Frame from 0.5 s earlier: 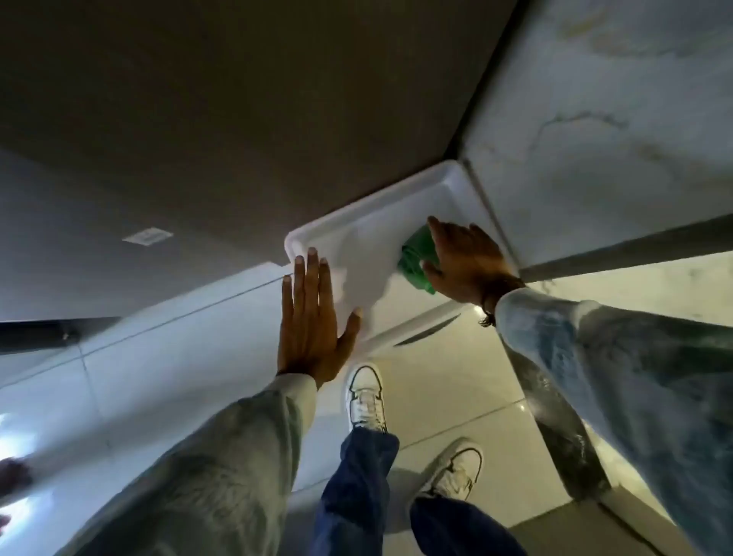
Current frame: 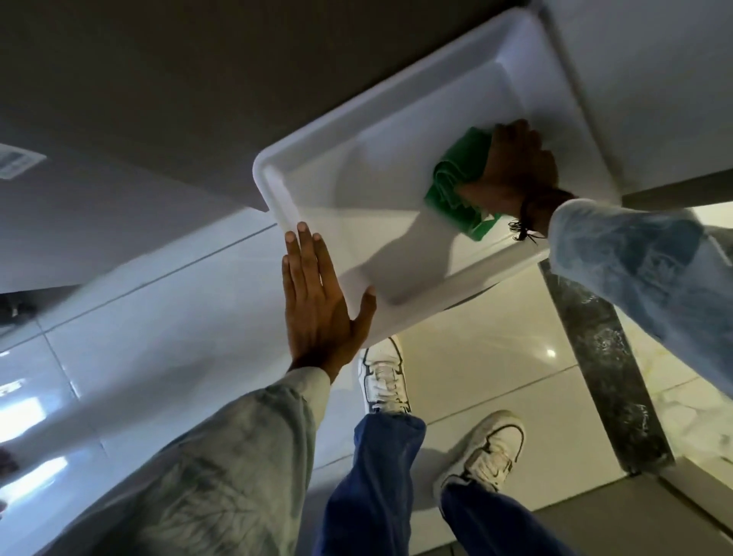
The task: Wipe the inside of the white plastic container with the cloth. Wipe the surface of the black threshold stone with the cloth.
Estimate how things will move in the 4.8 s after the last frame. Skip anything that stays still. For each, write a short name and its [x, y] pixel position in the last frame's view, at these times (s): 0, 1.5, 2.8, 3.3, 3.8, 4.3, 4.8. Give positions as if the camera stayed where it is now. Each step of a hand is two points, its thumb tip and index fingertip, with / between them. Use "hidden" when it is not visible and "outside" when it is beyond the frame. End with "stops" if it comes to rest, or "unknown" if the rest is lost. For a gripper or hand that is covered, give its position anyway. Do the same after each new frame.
green cloth: [465, 183] [550, 267] [596, 275] [611, 314] [622, 338] [635, 380] [637, 417]
left hand: [367, 282]/[312, 236] [518, 300]/[515, 267] [518, 295]/[513, 262] [526, 320]/[524, 289] [537, 331]/[536, 300] stops
right hand: [460, 189]/[499, 134] [573, 256]/[583, 249] [586, 273]/[619, 264] [594, 307]/[627, 302] [608, 328]/[640, 328] [621, 371]/[652, 379] [621, 406]/[651, 420]

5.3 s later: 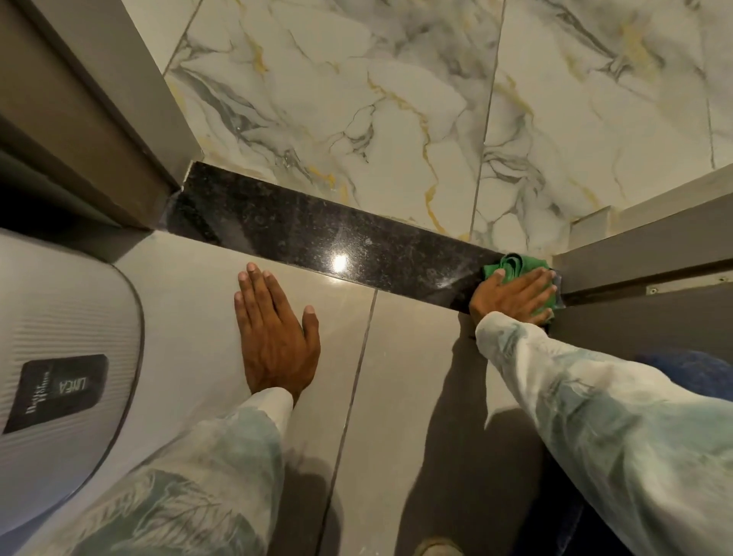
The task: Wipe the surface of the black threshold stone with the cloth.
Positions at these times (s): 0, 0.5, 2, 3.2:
green cloth: [518, 282] [375, 223] [486, 240] [229, 163]
left hand: [304, 306]/[260, 275] [305, 308]/[260, 275] [305, 307]/[261, 275] [7, 327]/outside
right hand: [506, 274]/[545, 274] [351, 234]/[376, 202] [472, 246]/[495, 225] [200, 123]/[236, 171]

